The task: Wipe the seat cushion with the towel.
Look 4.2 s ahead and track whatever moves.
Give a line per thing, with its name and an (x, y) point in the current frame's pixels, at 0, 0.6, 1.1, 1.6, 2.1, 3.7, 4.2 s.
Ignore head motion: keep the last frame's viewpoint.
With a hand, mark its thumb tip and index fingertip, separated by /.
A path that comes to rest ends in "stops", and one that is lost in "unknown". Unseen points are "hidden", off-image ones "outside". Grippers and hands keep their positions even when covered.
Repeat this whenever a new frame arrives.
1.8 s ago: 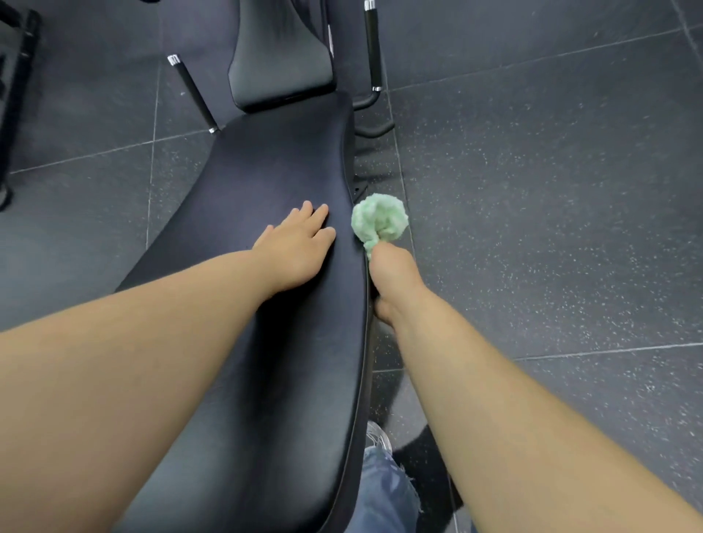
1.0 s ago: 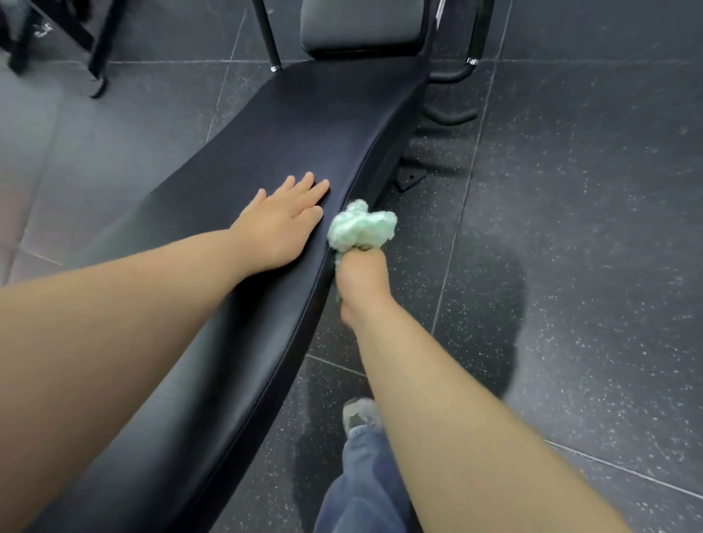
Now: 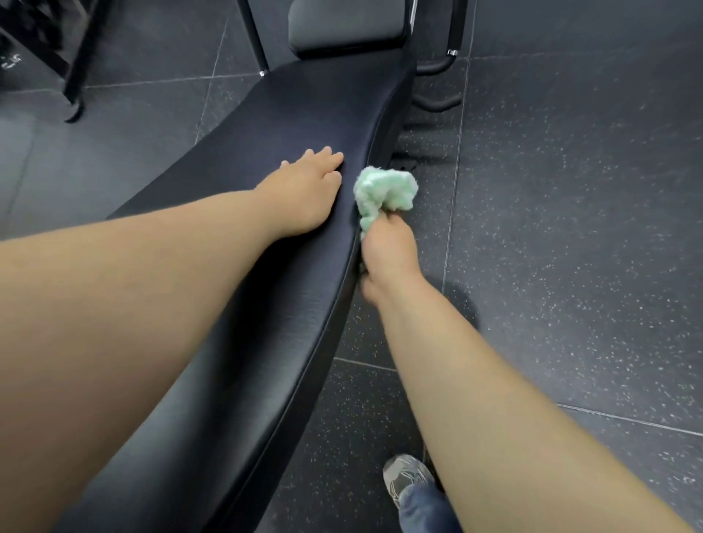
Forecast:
green and white wavy-striped towel: (383, 192) (372, 204) (375, 156) (383, 107) (396, 84) (390, 36) (386, 37)
left hand: (330, 169)/(338, 150) (341, 140)/(341, 124) (341, 116)/(345, 101) (357, 87)/(363, 73) (374, 71)/(378, 60) (366, 51)/(368, 49) (366, 54)/(368, 49)
right hand: (364, 207)/(350, 210) (361, 211)/(345, 217) (369, 162)/(360, 149) (378, 114)/(372, 96) (390, 90)/(385, 76) (397, 42)/(399, 41) (396, 43)/(394, 51)

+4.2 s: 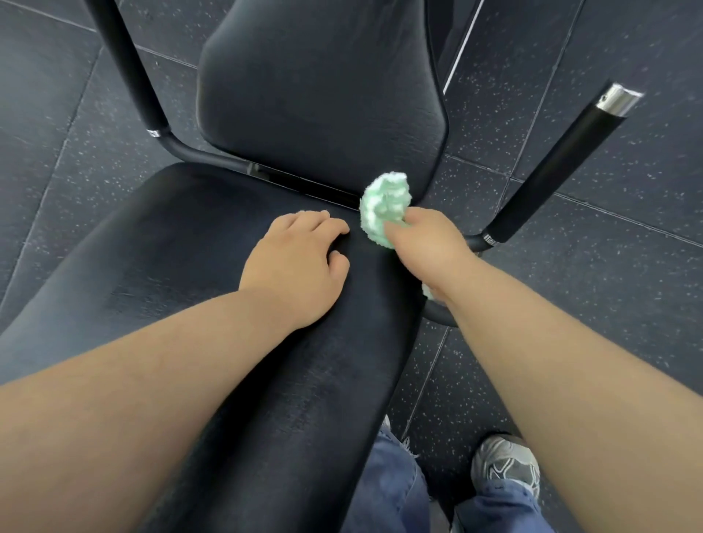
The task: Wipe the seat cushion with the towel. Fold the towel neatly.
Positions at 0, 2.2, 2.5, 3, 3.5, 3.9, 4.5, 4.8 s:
green and white wavy-striped towel: (384, 206) (166, 373) outside outside outside hidden outside outside
left hand: (333, 245)/(344, 218) outside outside outside outside unknown
right hand: (399, 230)/(393, 238) (118, 448)/(122, 406) outside outside outside unknown

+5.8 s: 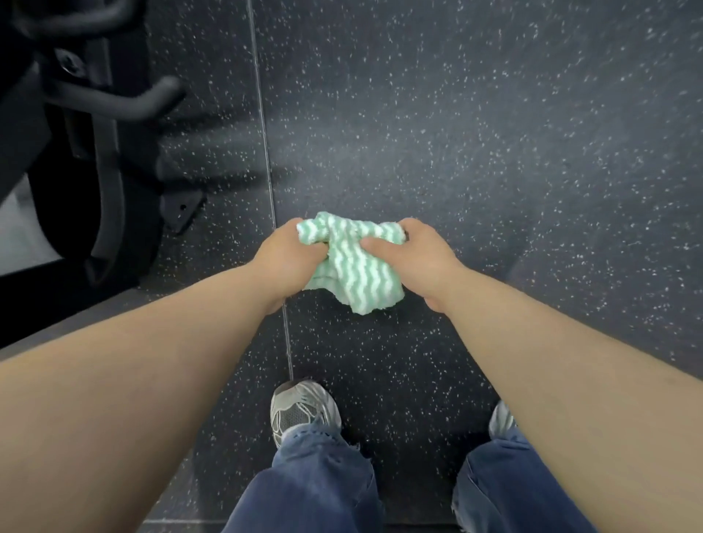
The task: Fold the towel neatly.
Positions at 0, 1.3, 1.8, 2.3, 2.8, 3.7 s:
green and white wavy-striped towel: (354, 259) (305, 119) (331, 125) (332, 110) (352, 115) (326, 101)
left hand: (323, 248)/(324, 256) (267, 62)/(285, 89) (272, 96)/(298, 109) (257, 104)/(240, 86) (316, 142)/(316, 130) (301, 93)/(291, 67)
right hand: (361, 237)/(376, 236) (337, 121)/(324, 107) (371, 85)/(361, 81) (382, 89)/(372, 85) (398, 66)/(408, 66) (319, 89)/(309, 79)

